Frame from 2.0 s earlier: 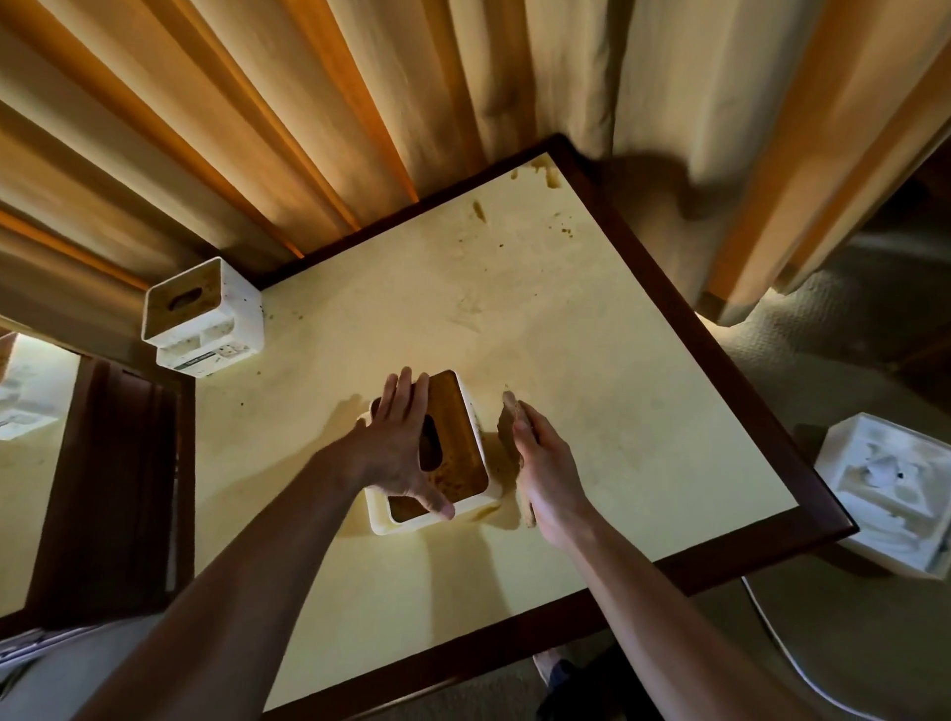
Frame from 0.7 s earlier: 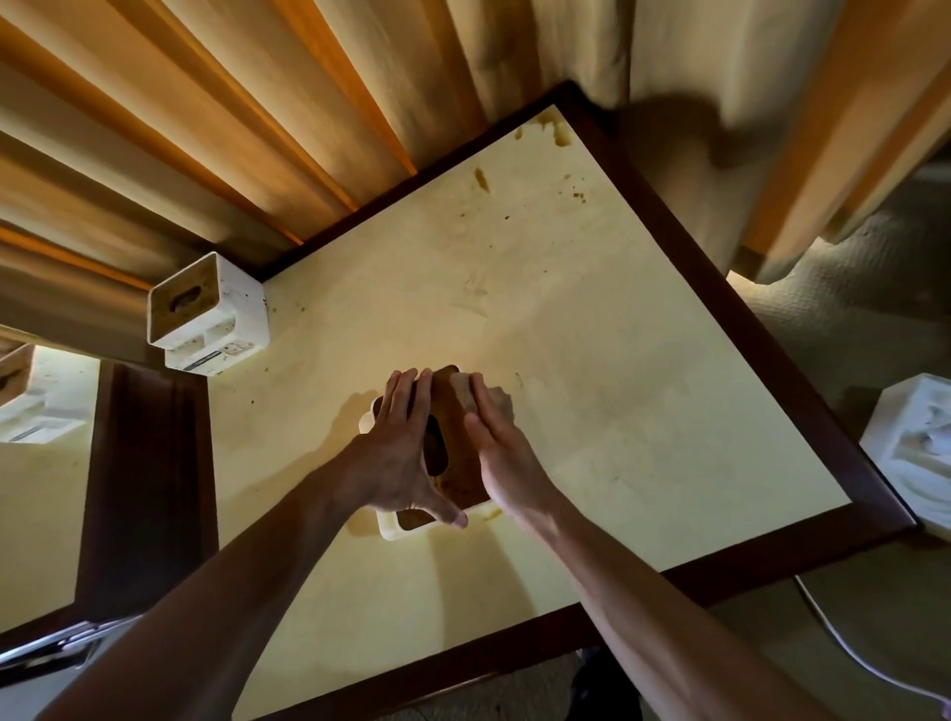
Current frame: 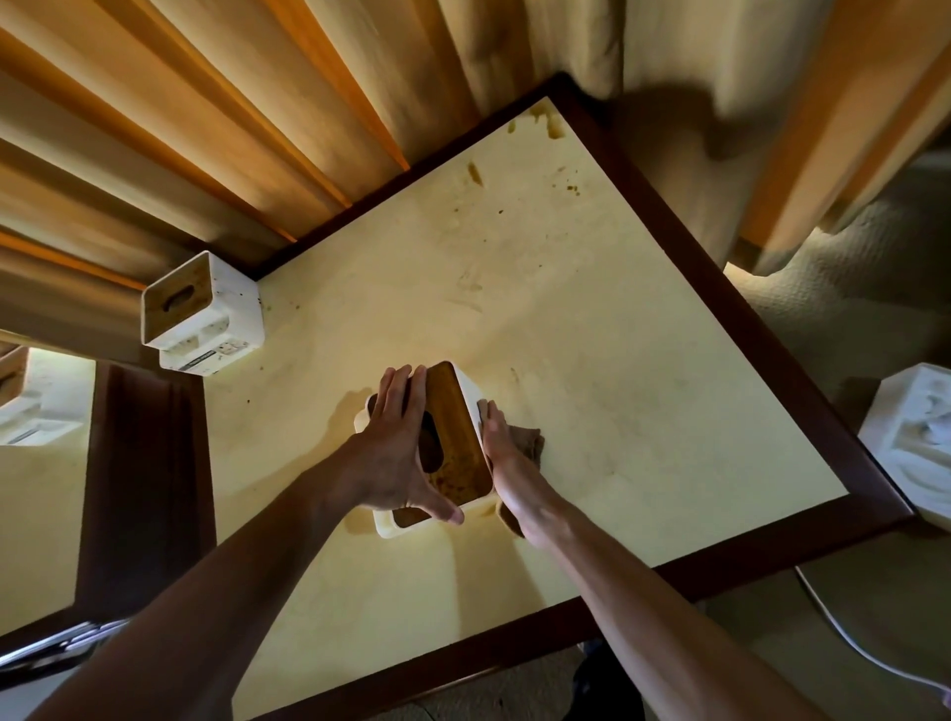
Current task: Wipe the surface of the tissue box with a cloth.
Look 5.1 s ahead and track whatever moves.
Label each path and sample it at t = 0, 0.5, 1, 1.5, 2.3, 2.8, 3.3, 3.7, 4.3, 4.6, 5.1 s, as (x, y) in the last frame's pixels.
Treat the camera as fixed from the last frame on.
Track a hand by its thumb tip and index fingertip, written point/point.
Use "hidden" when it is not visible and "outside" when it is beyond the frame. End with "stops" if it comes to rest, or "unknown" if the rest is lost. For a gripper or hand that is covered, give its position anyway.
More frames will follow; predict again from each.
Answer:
white tissue box with wooden lid: (431, 449) (432, 450) (432, 449) (431, 450) (431, 450) (430, 450) (429, 452) (425, 454) (413, 459) stops
brown cloth: (516, 458) (471, 392) (504, 448) (514, 442) (482, 435) (520, 476) (531, 439) (540, 437) (470, 403) (419, 381) (440, 387)
left hand: (468, 520)/(420, 362) (470, 520)/(420, 363) (470, 519)/(421, 363) (470, 520)/(422, 364) (469, 521)/(420, 363) (469, 521)/(421, 363) (466, 523)/(419, 364) (457, 525)/(413, 361) (430, 532)/(380, 374) stops
right hand: (483, 408)/(484, 398) (459, 382)/(446, 355) (489, 460)/(481, 419) (478, 405)/(490, 386) (475, 454)/(471, 408) (493, 444)/(492, 419) (536, 407)/(526, 384) (542, 408)/(531, 383) (453, 370)/(448, 366) (418, 377)/(399, 370) (476, 420)/(426, 397)

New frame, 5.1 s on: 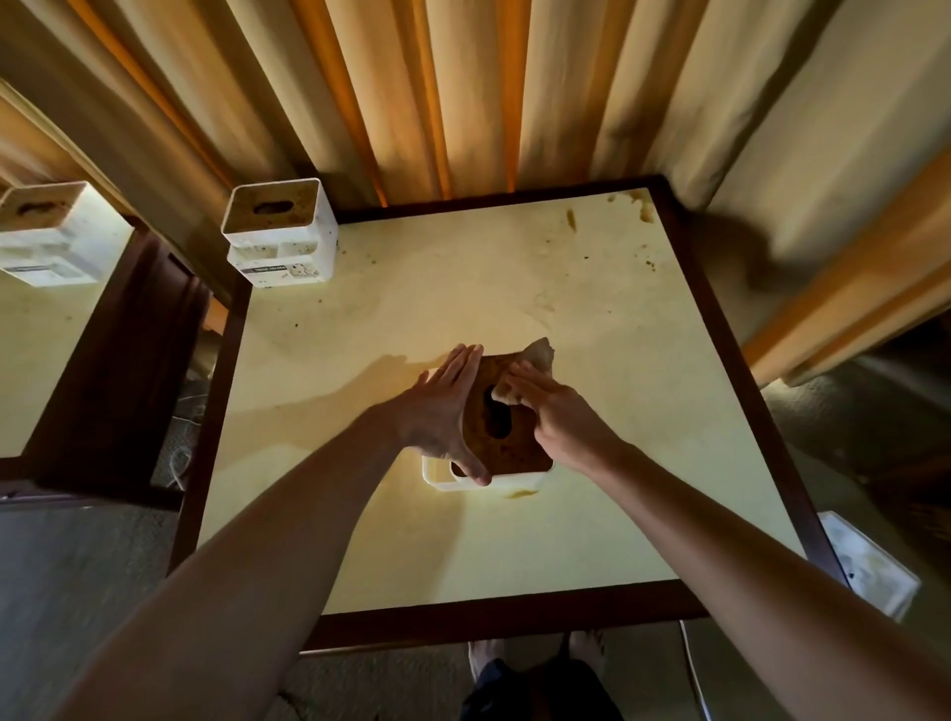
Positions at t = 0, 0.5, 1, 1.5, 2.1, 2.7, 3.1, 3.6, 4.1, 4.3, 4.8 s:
brown cloth: (525, 372) (539, 453) (532, 383) (527, 384) (539, 435) (528, 383) (540, 437) (588, 413) (550, 378) (515, 381) (529, 422)
left hand: (490, 485)/(477, 343) (492, 484)/(478, 344) (484, 488)/(482, 345) (488, 485)/(478, 342) (488, 486)/(485, 343) (485, 486)/(482, 346) (499, 479)/(472, 339) (545, 427)/(406, 403) (510, 465)/(433, 350) (455, 473)/(447, 347) (455, 474)/(453, 352)
right hand: (546, 409)/(508, 376) (559, 501)/(519, 450) (537, 424)/(511, 375) (536, 426)/(513, 375) (541, 480)/(519, 425) (533, 422)/(511, 374) (562, 460)/(526, 430) (599, 379)/(588, 355) (575, 383)/(540, 361) (541, 404)/(508, 386) (528, 462)/(514, 410)

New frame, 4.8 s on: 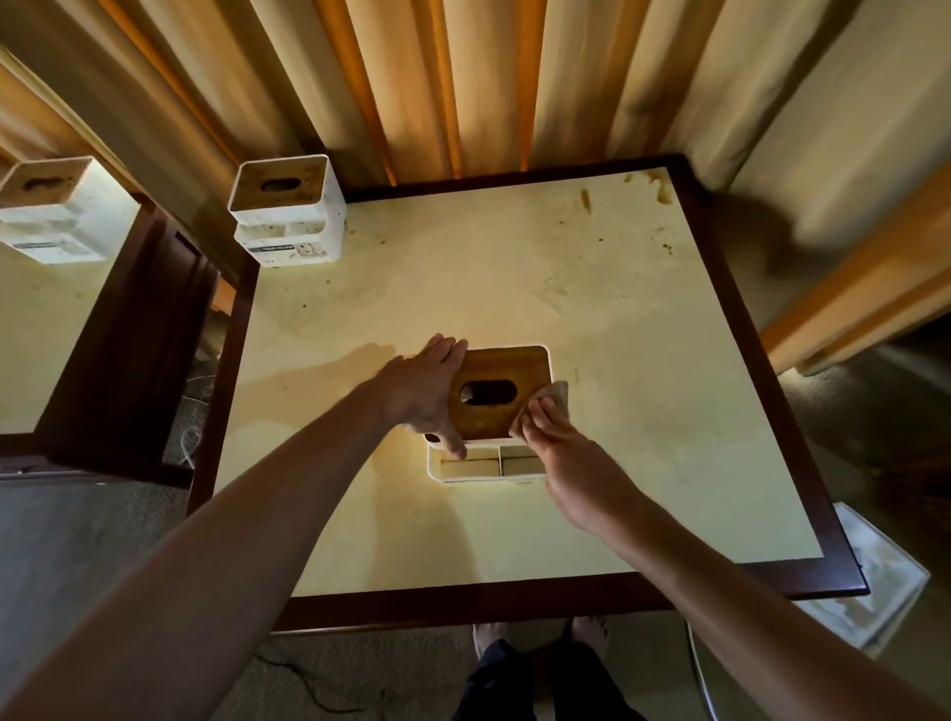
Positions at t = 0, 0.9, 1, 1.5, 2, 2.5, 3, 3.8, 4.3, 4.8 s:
white tissue box with wooden lid: (489, 412) (489, 412) (488, 413) (489, 410) (489, 410) (491, 411) (490, 411) (501, 401) stops
brown cloth: (541, 407) (538, 372) (538, 394) (538, 390) (533, 366) (539, 398) (534, 386) (596, 380) (552, 367) (543, 371)
left hand: (464, 458)/(463, 335) (467, 458)/(466, 336) (467, 457)/(467, 337) (468, 456)/(465, 336) (468, 455)/(464, 335) (469, 455)/(465, 336) (469, 454)/(464, 335) (550, 424)/(441, 361) (473, 418)/(445, 324) (472, 463)/(472, 325)
right hand: (539, 448)/(525, 395) (533, 411)/(521, 362) (543, 470)/(531, 418) (541, 458)/(523, 404) (538, 410)/(517, 361) (534, 440)/(523, 393) (542, 436)/(535, 389) (604, 343)/(604, 332) (530, 379)/(510, 370) (512, 382)/(511, 344)

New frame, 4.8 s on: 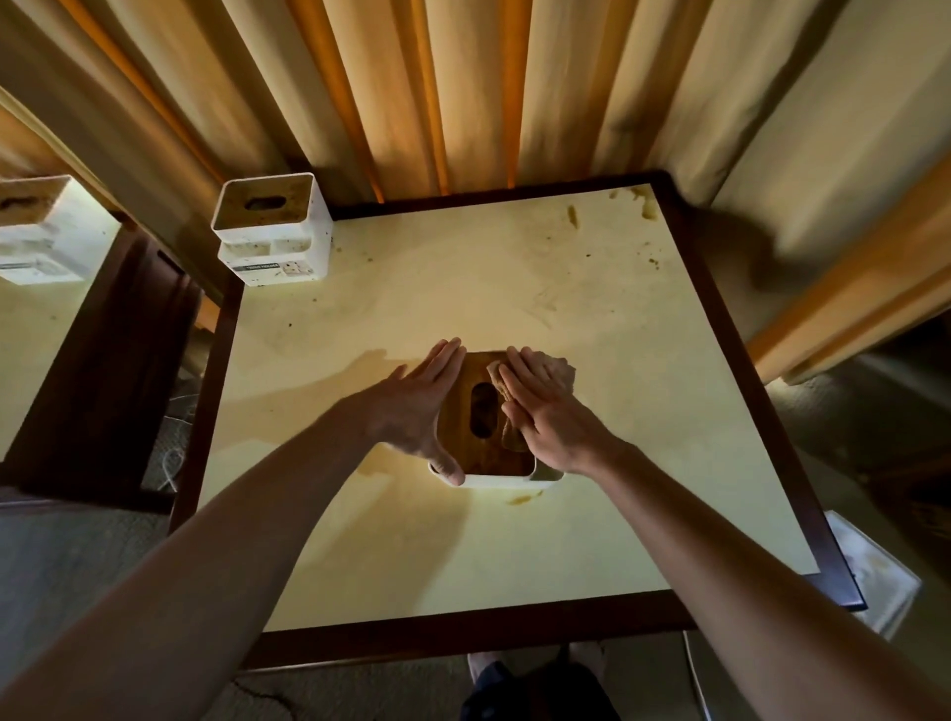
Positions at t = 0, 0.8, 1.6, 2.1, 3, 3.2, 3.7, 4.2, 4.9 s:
brown cloth: (535, 389) (537, 398) (535, 434) (534, 383) (512, 421) (516, 423) (510, 426) (510, 422) (515, 419)
right hand: (503, 402)/(502, 362) (495, 423)/(502, 377) (492, 464)/(508, 404) (497, 395)/(508, 351) (475, 442)/(486, 395) (492, 446)/(500, 400) (491, 467)/(488, 407) (484, 457)/(490, 397) (489, 447)/(492, 404)

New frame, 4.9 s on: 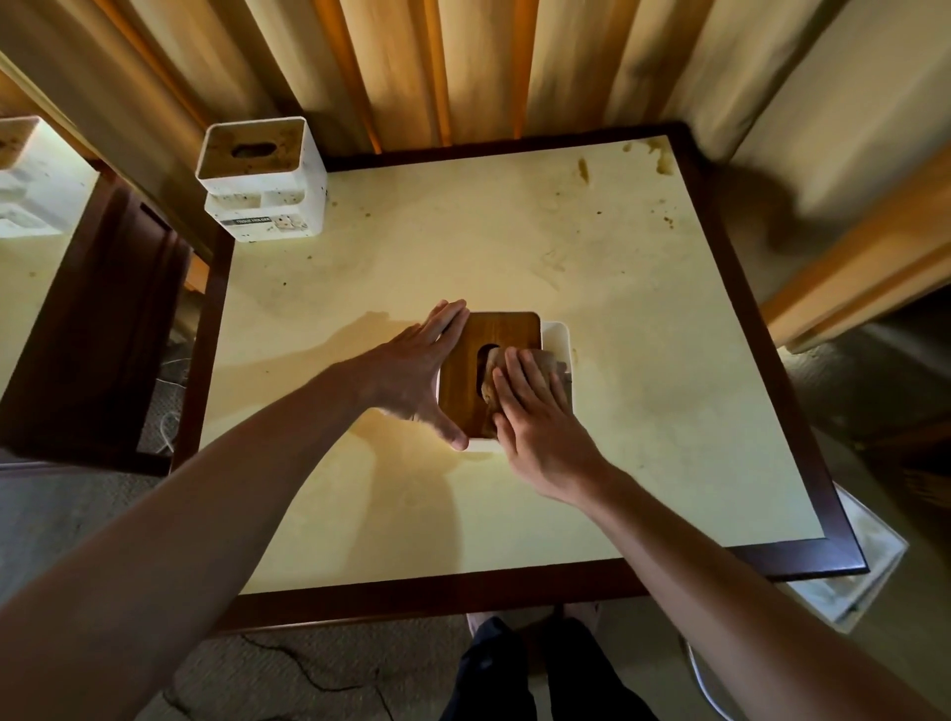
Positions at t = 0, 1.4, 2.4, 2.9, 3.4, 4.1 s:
white tissue box with wooden lid: (502, 381) (513, 381) (531, 372) (538, 378) (543, 380) (533, 379)
brown cloth: (523, 382) (655, 367) (644, 387) (652, 381) (633, 380) (571, 391)
left hand: (470, 448)/(467, 305) (540, 425)/(511, 306) (553, 402)/(533, 422) (513, 407)/(508, 376) (527, 355)/(490, 330) (545, 320)/(528, 286)
right hand: (496, 411)/(499, 367) (688, 342)/(672, 331) (657, 389)/(639, 369) (658, 378)/(645, 341) (649, 381)/(635, 350) (584, 361)/(547, 363)

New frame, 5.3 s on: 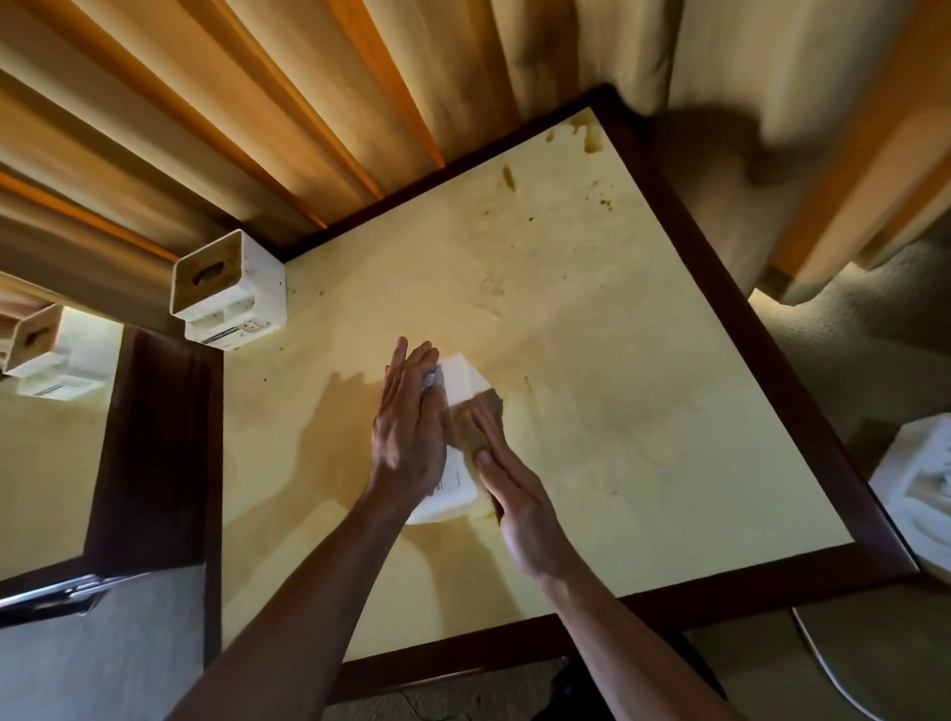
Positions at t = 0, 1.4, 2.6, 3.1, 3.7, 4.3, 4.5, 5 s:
white tissue box with wooden lid: (441, 440) (450, 442) hidden (460, 445) (458, 445) (461, 444) (465, 458) (453, 471)
brown cloth: (475, 428) (487, 430) hidden (480, 394) (509, 449) (497, 416) (527, 427) (565, 384)
left hand: (427, 384)/(440, 350) (438, 385)/(423, 341) unknown

